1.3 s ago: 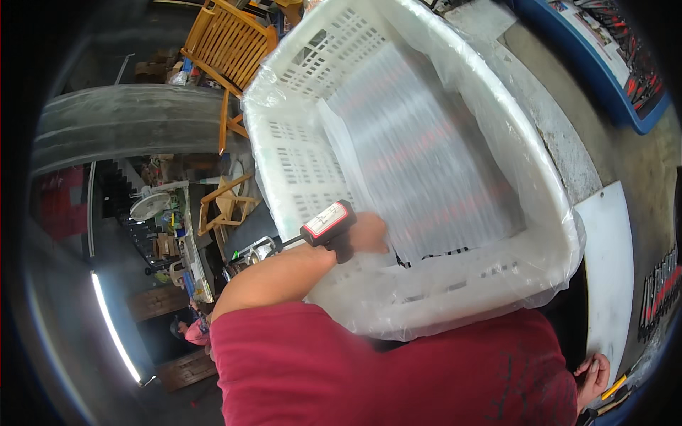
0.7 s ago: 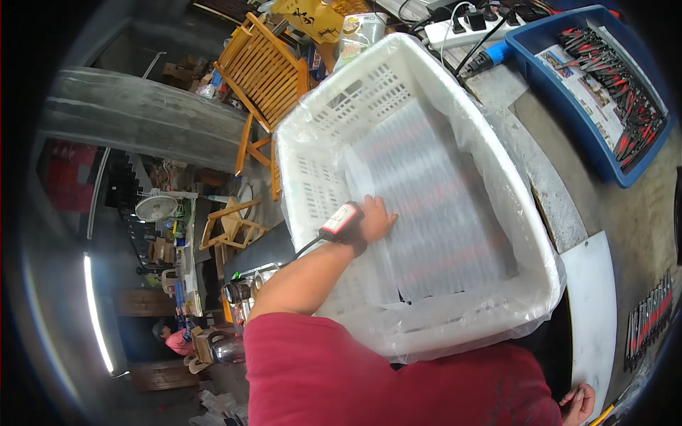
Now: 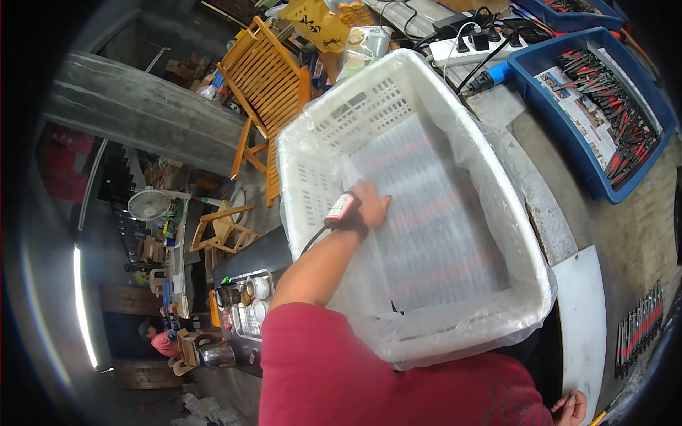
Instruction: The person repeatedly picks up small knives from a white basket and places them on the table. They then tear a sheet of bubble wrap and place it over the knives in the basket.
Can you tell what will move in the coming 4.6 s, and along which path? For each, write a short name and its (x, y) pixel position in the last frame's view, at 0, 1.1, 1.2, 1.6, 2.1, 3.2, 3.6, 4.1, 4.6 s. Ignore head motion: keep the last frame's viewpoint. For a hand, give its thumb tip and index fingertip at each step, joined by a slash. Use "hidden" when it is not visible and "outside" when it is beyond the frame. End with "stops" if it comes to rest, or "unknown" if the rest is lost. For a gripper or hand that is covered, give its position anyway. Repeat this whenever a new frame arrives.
left hand: (387, 203)/(369, 186) (382, 195)/(362, 177) (382, 195)/(362, 177) (382, 194)/(362, 177) (388, 232)/(379, 224) (368, 249)/(366, 242) (370, 230)/(368, 225) (368, 212)/(357, 204) (567, 214)/(566, 193)

